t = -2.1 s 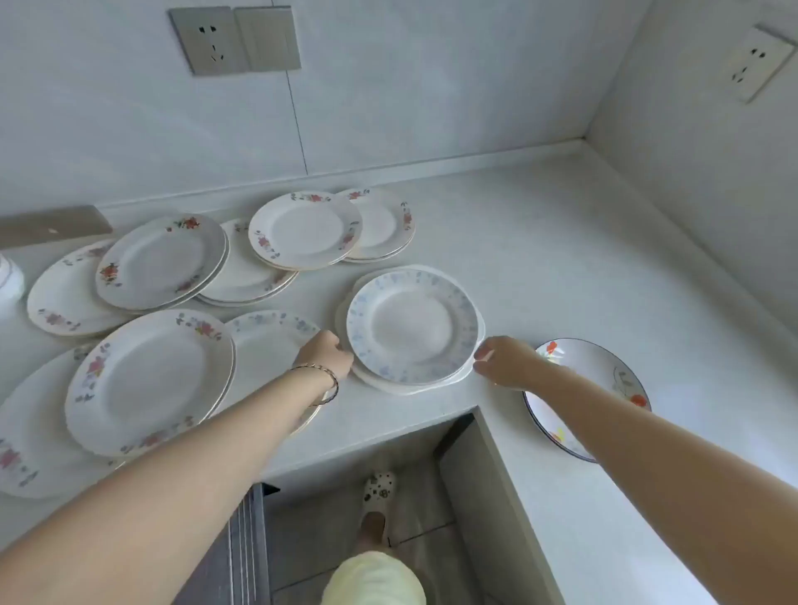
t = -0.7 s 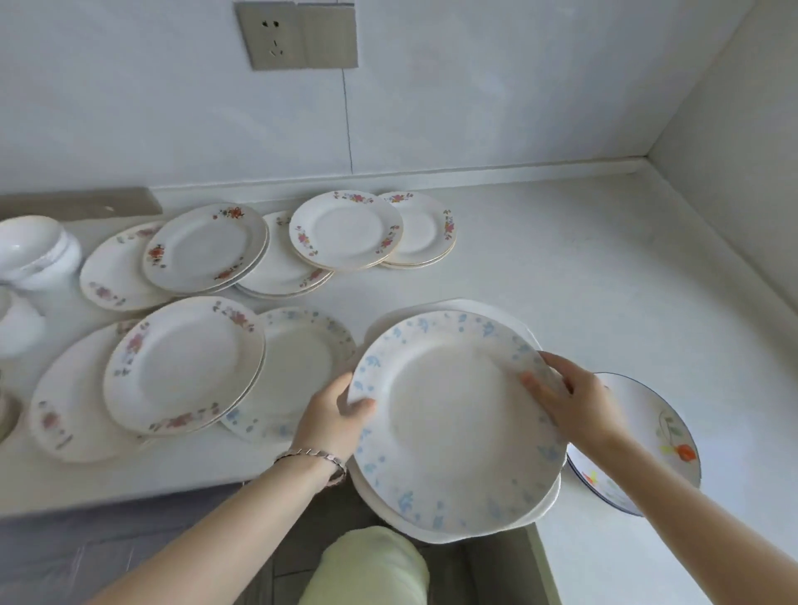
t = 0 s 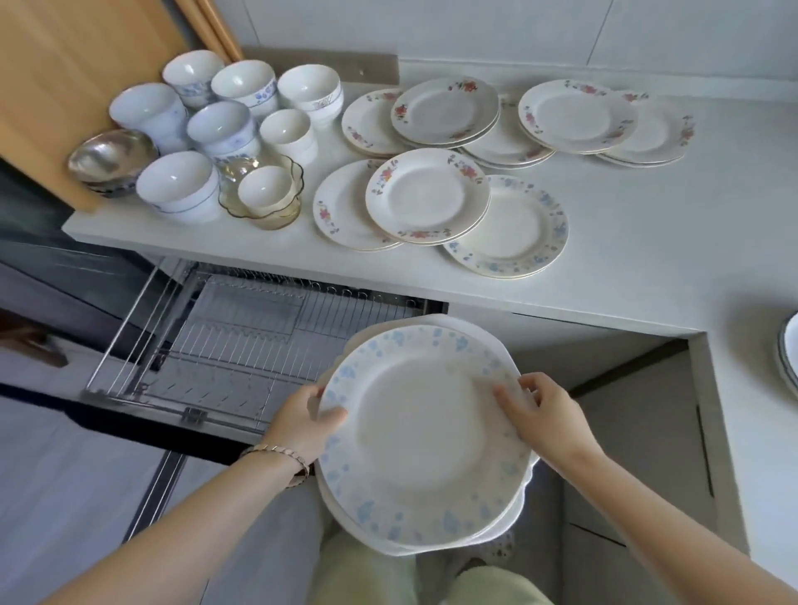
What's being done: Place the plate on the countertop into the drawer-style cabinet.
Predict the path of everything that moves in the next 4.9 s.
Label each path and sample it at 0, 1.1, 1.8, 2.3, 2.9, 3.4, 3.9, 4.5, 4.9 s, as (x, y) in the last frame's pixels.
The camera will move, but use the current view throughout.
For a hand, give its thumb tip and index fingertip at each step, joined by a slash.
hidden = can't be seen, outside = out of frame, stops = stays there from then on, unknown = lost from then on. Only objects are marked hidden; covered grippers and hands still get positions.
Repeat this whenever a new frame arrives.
stack of scalloped plates topped by a pale blue patterned plate: (424, 434) (354, 344) (361, 338) (367, 340) (368, 338) (361, 336) (346, 380) stops
stack of gold-rimmed pink floral plates: (428, 195) (428, 195) (428, 195) (428, 195) (428, 195) (428, 195) (428, 195) (410, 203) (352, 300)
left hand: (343, 406)/(337, 394) (322, 324)/(322, 315) (307, 347)/(312, 346) (319, 339)/(321, 339) (325, 331)/(331, 322) (320, 335)/(318, 324) (334, 205)/(339, 195) (372, 226)/(371, 211) (315, 343)/(317, 316)
right hand: (494, 381)/(505, 382) (396, 351)/(403, 351) (379, 387)/(371, 376) (384, 384)/(389, 381) (387, 372)/(389, 375) (381, 377)/(389, 376) (403, 184)/(407, 181) (454, 237)/(460, 237) (414, 342)/(427, 326)

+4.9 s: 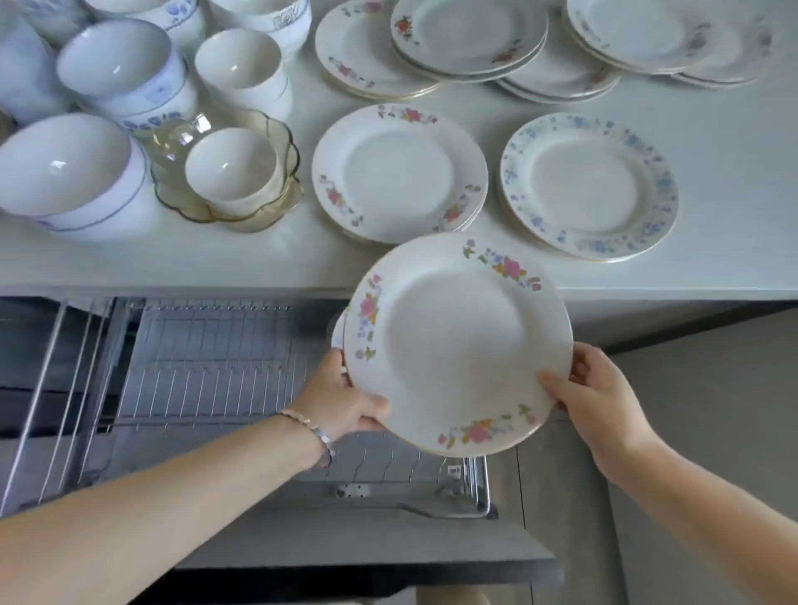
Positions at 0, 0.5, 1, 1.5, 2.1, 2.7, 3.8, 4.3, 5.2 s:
stack of gold-rimmed pink floral plates: (458, 343) (394, 410) (384, 349) (385, 344) (378, 325) (378, 325) (378, 325) hidden hidden
stack of gold-rimmed pink floral plates: (399, 173) (399, 173) (399, 173) (399, 173) (399, 173) (397, 171) (373, 430) (390, 362) (394, 351)
left hand: (389, 409)/(376, 362) (338, 450)/(340, 427) (334, 370)/(335, 359) (331, 364)/(331, 352) (356, 350)/(374, 339) (352, 221)/(354, 207) (318, 516)/(321, 476) (343, 398)/(339, 379) (351, 368)/(334, 350)
right hand: (541, 381)/(546, 350) (454, 434)/(455, 420) (432, 380)/(438, 373) (431, 382)/(439, 375) (433, 380)/(425, 380) (447, 205)/(450, 206) (440, 463)/(445, 440) (431, 398)/(438, 390) (436, 377)/(440, 374)

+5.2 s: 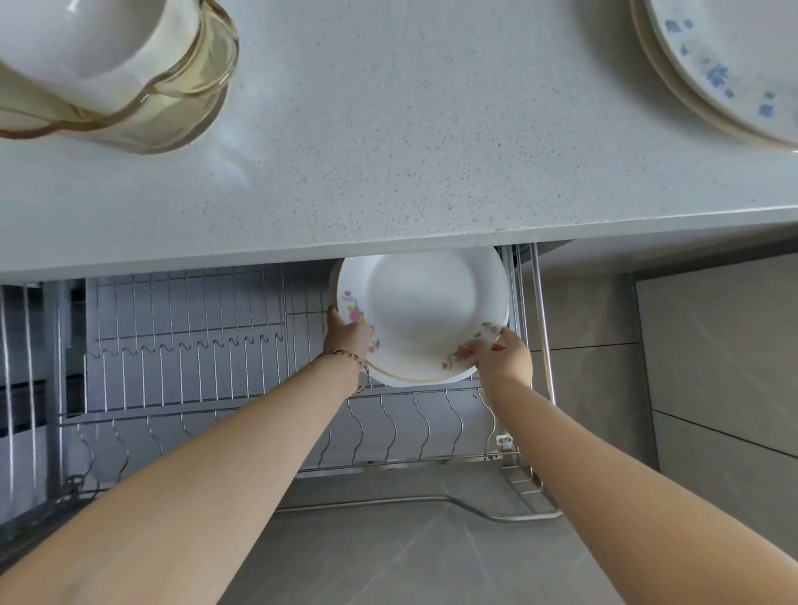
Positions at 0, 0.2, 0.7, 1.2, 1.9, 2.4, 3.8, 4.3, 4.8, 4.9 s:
stack of gold-rimmed pink floral plates: (421, 303) (423, 301) (424, 332) (424, 332) (424, 332) (424, 332) hidden hidden hidden hidden
stack of blue floral plates: (742, 50) (742, 50) (742, 50) (712, 44) (670, 178) (423, 449) (422, 290) (439, 300) stops
left hand: (369, 334)/(343, 308) (375, 345)/(344, 322) (632, 186)/(639, 160) (675, 81)/(667, 35) (590, 264)/(532, 181) (309, 505)/(291, 438) (355, 286)/(351, 295) (377, 352)/(387, 354) outside unknown
right hand: (482, 335)/(485, 328) (479, 341)/(480, 338) outside/(760, 131) outside outside (522, 475)/(532, 467) (487, 334)/(495, 312) (507, 364)/(504, 349) outside unknown

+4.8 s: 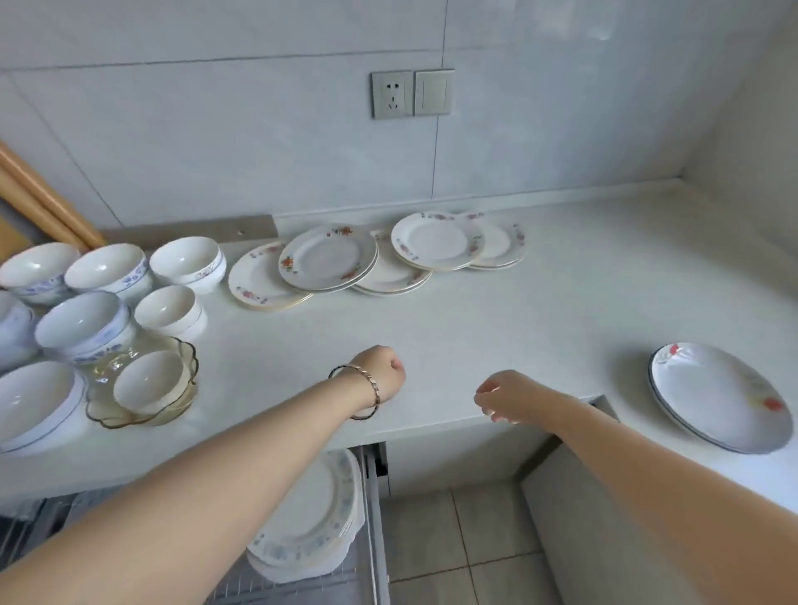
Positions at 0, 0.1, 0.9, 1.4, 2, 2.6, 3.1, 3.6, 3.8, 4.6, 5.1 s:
stack of gold-rimmed pink floral plates: (436, 240) (436, 240) (436, 240) (438, 244) (473, 247) (502, 404) (353, 559) (272, 571) (285, 563) (310, 502) (309, 500)
left hand: (394, 370)/(401, 378) (424, 344)/(431, 354) (425, 239)/(433, 240) (402, 253)/(395, 258) (432, 250)/(430, 250) (442, 442)/(460, 431) outside (186, 585)/(186, 586) (212, 569)/(214, 566) (249, 515)/(250, 496) (258, 545)/(243, 537)
right hand: (483, 400)/(480, 408) (522, 367)/(522, 372) (535, 248)/(532, 255) (476, 233)/(477, 240) (529, 234)/(519, 241) (587, 377)/(564, 375) (440, 527)/(425, 514) (326, 567)/(324, 558) (331, 561)/(330, 546) (331, 535)/(345, 510) (337, 544)/(331, 539)

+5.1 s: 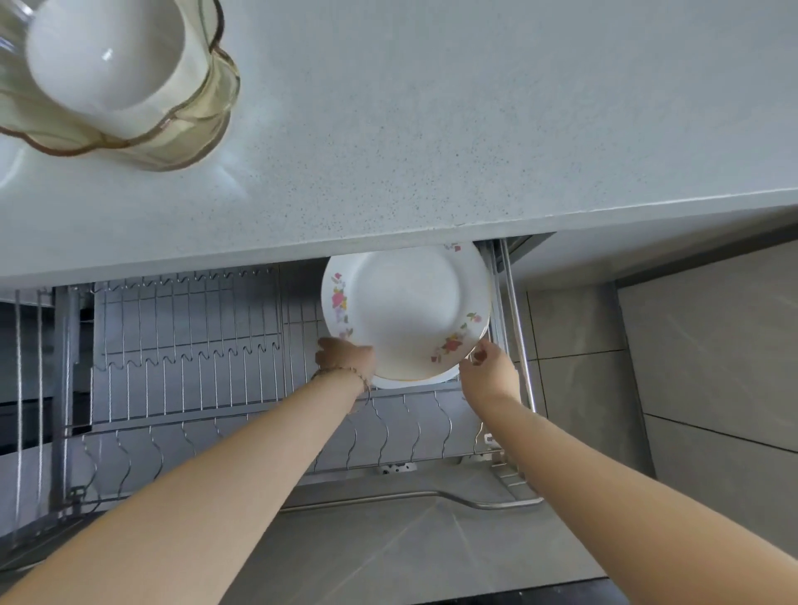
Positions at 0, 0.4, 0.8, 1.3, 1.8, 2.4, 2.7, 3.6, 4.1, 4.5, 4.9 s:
stack of gold-rimmed pink floral plates: (407, 303) (366, 298) (366, 298) (366, 298) (366, 298) (366, 298) (366, 298) (366, 298) (366, 298) hidden hidden
black-rimmed plates with orange tulips: outside outside outside outside outside (515, 358) (401, 388) (405, 298) stops
left hand: (365, 358)/(337, 345) (571, 316)/(581, 317) outside outside outside (416, 421)/(406, 388) (329, 438)/(328, 412) (352, 324)/(350, 314) (394, 350)/(409, 350) outside outside
right hand: (471, 361)/(460, 355) (662, 352)/(626, 334) outside outside outside (634, 391)/(618, 373) (485, 414)/(469, 402) (462, 333)/(456, 325) (526, 353)/(524, 346) outside outside

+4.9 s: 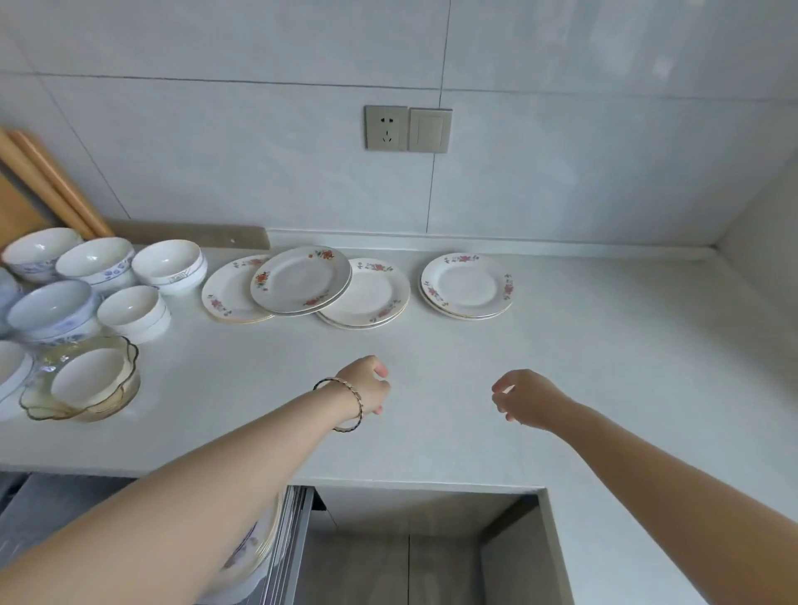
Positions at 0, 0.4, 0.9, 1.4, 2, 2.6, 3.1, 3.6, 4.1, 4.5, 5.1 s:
stack of gold-rimmed pink floral plates: (466, 286) (466, 286) (467, 286) (472, 300) (442, 411) outside outside (44, 560) (109, 535) stops
left hand: (380, 383)/(388, 375) (405, 299)/(404, 300) (427, 272)/(425, 273) (427, 293)/(427, 285) (366, 436)/(367, 418) outside outside outside (52, 534)/(73, 506) (57, 529)/(64, 521) (46, 537)/(45, 534)
right hand: (497, 395)/(487, 395) (501, 319)/(498, 320) (508, 285)/(519, 290) (518, 300)/(518, 297) (512, 386)/(500, 369) (195, 600)/(201, 563) outside/(69, 595) (87, 563)/(94, 565) (134, 558)/(135, 560) (133, 575)/(130, 577) (124, 583)/(149, 591)

